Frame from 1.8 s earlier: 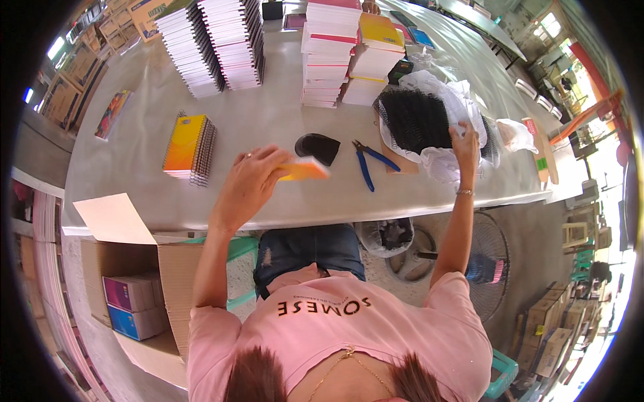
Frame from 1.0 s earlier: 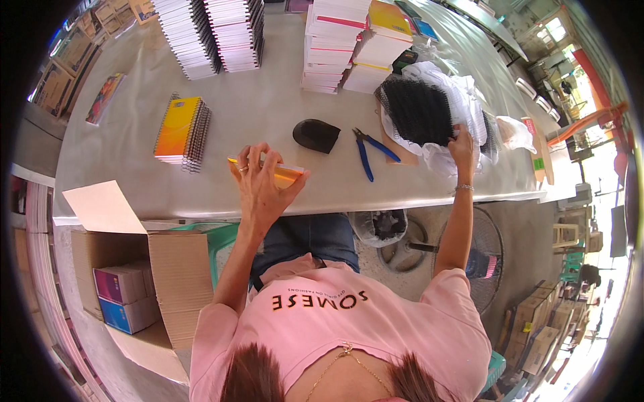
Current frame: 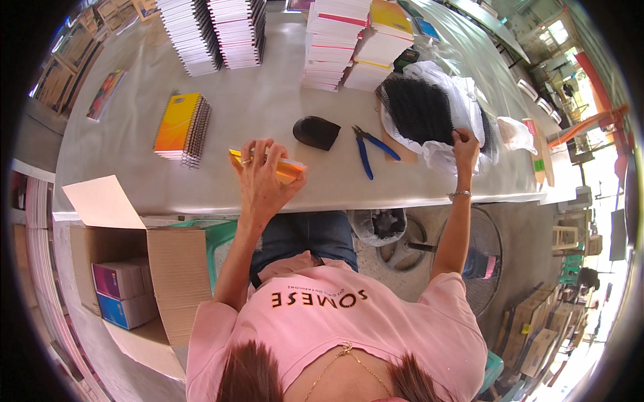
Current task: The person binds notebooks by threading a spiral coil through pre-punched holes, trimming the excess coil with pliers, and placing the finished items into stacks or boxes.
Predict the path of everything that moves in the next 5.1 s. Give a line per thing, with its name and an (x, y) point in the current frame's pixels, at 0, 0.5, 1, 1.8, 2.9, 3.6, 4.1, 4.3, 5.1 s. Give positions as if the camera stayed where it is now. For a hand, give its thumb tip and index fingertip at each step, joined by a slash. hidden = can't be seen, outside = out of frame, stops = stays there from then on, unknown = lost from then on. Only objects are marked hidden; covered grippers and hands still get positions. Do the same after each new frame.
black spiral coil: hidden (474, 112) (451, 123) (329, 162) (323, 159) (335, 158) (335, 159) (332, 163) (334, 186)
black curved rubber pad: (316, 133) (316, 133) (316, 133) (316, 133) (316, 133) (316, 133) (316, 133) (316, 133) (308, 143)
left hand: (297, 170)/(284, 157) (298, 171)/(284, 157) (300, 173)/(283, 161) (303, 170)/(287, 157) (294, 164)/(282, 146) (296, 163)/(267, 141) (295, 164)/(269, 146) (292, 168)/(269, 149) (277, 175)/(251, 153)
right hand: (454, 133)/(457, 131) (469, 123)/(472, 120) (459, 126)/(454, 117) (311, 164)/(317, 154) (318, 163)/(320, 154) (319, 159)/(317, 148) (320, 151)/(318, 146) (333, 136)/(329, 123) (313, 171)/(315, 150)

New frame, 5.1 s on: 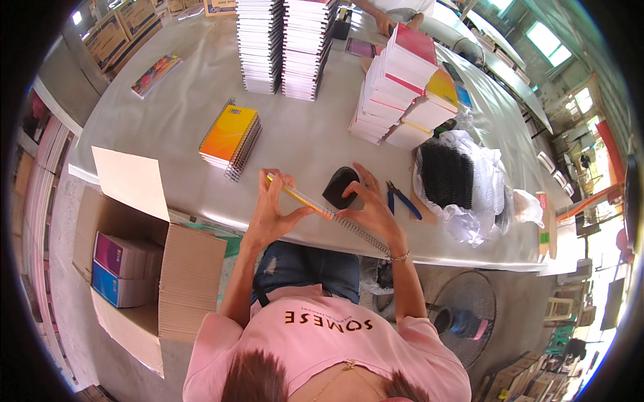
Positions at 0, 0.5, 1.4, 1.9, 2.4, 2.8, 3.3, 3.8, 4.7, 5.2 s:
yellow-orange notebook: (300, 198) (302, 205) (309, 205) (313, 205) (317, 208) (321, 211) (324, 218) (326, 221) (330, 202) (329, 206)
black spiral coil: (358, 231) (349, 233) (348, 229) (348, 231) (349, 232) (346, 229) (337, 227) (335, 224) (338, 194) (340, 200)
black curved rubber pad: (341, 187) (357, 218) (353, 203) (341, 204) (343, 213) (338, 208) (341, 217) (337, 199) (351, 184) (351, 184)
left hand: (310, 210)/(292, 185) (314, 217)/(297, 190) (317, 214)/(294, 170) (317, 216)/(300, 170) (321, 217)/(307, 175) (322, 220)/(312, 180) (325, 225)/(318, 185) (326, 226)/(320, 186) (311, 200)/(309, 182) (305, 196)/(304, 190)
right hand: (341, 213)/(347, 195) (388, 220)/(358, 220) (352, 215)/(354, 210) (350, 216)/(350, 210) (361, 229)/(356, 217) (361, 219)/(355, 216) (356, 227)/(354, 222) (345, 214)/(352, 212) (374, 196)/(396, 181) (386, 205)/(400, 191)

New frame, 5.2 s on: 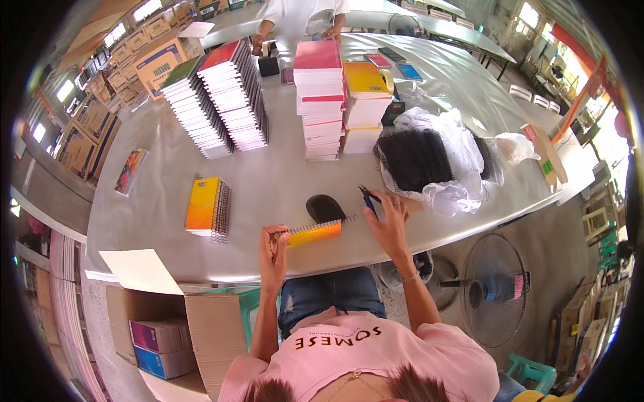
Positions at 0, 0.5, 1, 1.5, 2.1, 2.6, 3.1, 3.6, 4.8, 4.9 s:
yellow-orange notebook: (312, 234) (312, 235) (315, 237) (311, 238) (312, 234) (312, 234) (311, 234) (301, 236) (201, 204) (202, 206)
black spiral coil: (320, 225) (316, 222) (318, 228) (312, 228) (310, 226) (310, 226) (308, 224) (296, 224) (186, 201) (186, 202)
blue-handled pliers: (371, 202) (385, 212) (366, 223) (353, 230) (313, 260) (307, 259) (307, 261) (321, 256) (363, 202) (362, 201)
left hand: (286, 234)/(285, 229) (294, 238)/(288, 232) (297, 241)/(291, 236) (294, 241)/(291, 233) (300, 239)/(298, 231) (296, 244)/(297, 232) (295, 245)/(296, 235) (285, 242)/(283, 233) (186, 214)/(187, 216) (187, 214)/(187, 217)
right hand: (367, 211)/(376, 193) (407, 205)/(377, 196) (377, 229)/(357, 209) (349, 250)/(343, 226) (312, 275)/(318, 240) (305, 275)/(315, 242) (304, 278)/(312, 252) (319, 268)/(321, 249) (360, 213)/(371, 187) (360, 213)/(371, 187)

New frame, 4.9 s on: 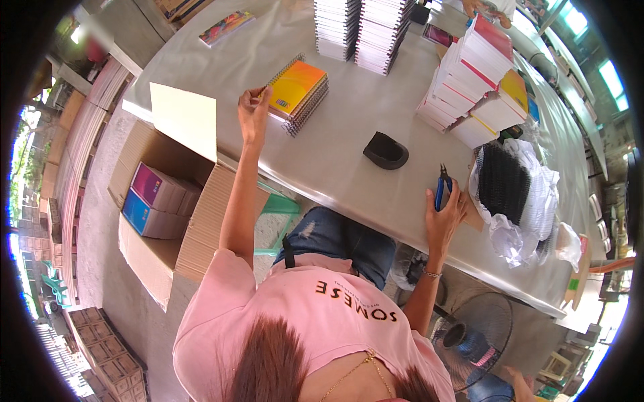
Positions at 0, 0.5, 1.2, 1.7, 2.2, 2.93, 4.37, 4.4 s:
yellow-orange notebook: (513, 88) (513, 88) (513, 88) (518, 91) (540, 128) (361, 170) (351, 180) (351, 180)
left hand: (268, 88)/(264, 92) (270, 89)/(268, 92) (251, 111)/(250, 109) (313, 164)/(313, 162) (392, 173)/(397, 160) (356, 174)/(369, 167) (377, 197)/(363, 182) (377, 197)/(363, 182)
right hand: (430, 193)/(454, 179) (431, 192)/(456, 179) (506, 138)/(512, 132) (524, 99)/(520, 104) (532, 142)/(534, 137) (524, 208)/(532, 206) (501, 199)/(525, 180) (500, 198)/(523, 178)

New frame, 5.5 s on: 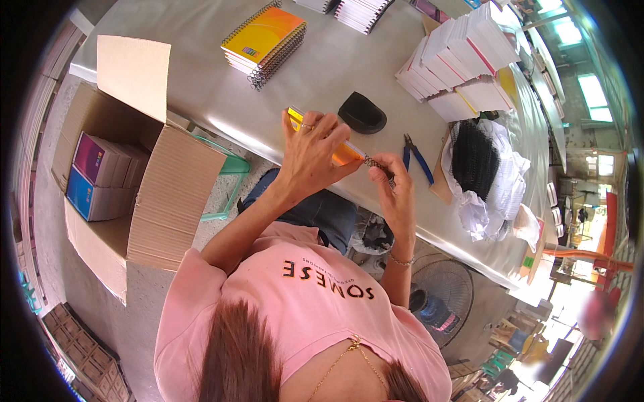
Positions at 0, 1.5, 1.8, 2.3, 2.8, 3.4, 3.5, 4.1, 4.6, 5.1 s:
black curved rubber pad: (362, 113) (374, 117) (388, 119) (406, 140) (381, 157) (373, 157) (373, 156) (364, 157) (375, 143) (344, 158)
yellow-orange notebook: (327, 139) (336, 129) (338, 129) (344, 137) (327, 132) (329, 139) (332, 138) (320, 132) (314, 132) (306, 121)
black spiral coil: (380, 169) (375, 187) (373, 184) (371, 179) (369, 175) (371, 193) (367, 189) (360, 180) (340, 168) (337, 169)
left hand: (354, 159)/(342, 141) (350, 151)/(329, 115) (351, 152)/(331, 115) (353, 158)/(339, 116) (339, 155)/(323, 114) (337, 154)/(327, 110) (336, 153)/(327, 110) (327, 148)/(318, 96) (323, 157)/(314, 105) (321, 152)/(310, 95)
right hand: (375, 165)/(373, 158) (367, 128)/(376, 106) (375, 132)/(385, 105) (405, 150)/(408, 131) (389, 191)/(380, 167) (365, 174)/(369, 162) (367, 173)/(369, 161) (364, 178)/(364, 163) (358, 158)/(362, 150) (346, 180)/(349, 164)

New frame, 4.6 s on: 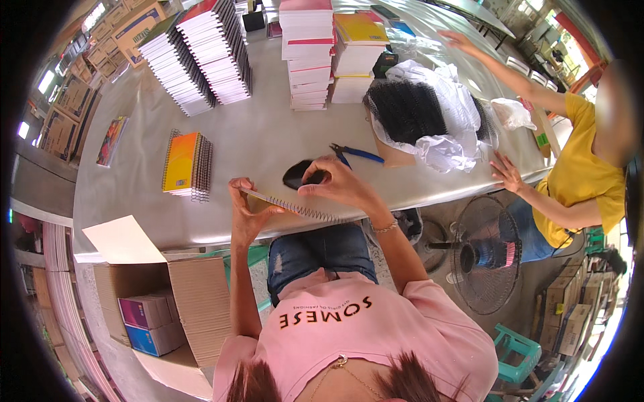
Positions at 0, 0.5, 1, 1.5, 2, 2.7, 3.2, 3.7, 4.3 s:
black curved rubber pad: (303, 175) (281, 207) (287, 193) (292, 178) (273, 181) (301, 162) stops
blue-handled pliers: (350, 154) (350, 154) (350, 154) (350, 154) (350, 154) (346, 156) (352, 160) (279, 216) (273, 224)
yellow-orange notebook: (264, 199) (253, 196) (262, 198) (280, 200) (283, 198) (291, 188) (292, 191) (291, 196) (297, 192)
black spiral coil: (302, 210) (300, 212) (299, 215) (306, 207) (302, 199) (294, 177) (298, 181) stops
left hand: (284, 211)/(249, 181) (280, 209)/(242, 177) (281, 208)/(251, 176) (284, 203)/(261, 177) (273, 198)/(260, 172) (274, 188)/(268, 177) (275, 192)/(270, 185) (275, 195)/(269, 188) (271, 202)/(273, 191)
right hand: (298, 196)/(302, 186) (294, 221)/(293, 207) (297, 208)/(296, 198) (299, 192)/(304, 184) (286, 198)/(292, 187) (337, 167)/(343, 140) (346, 170)/(350, 145) (286, 227)/(281, 201) (282, 234)/(273, 211)

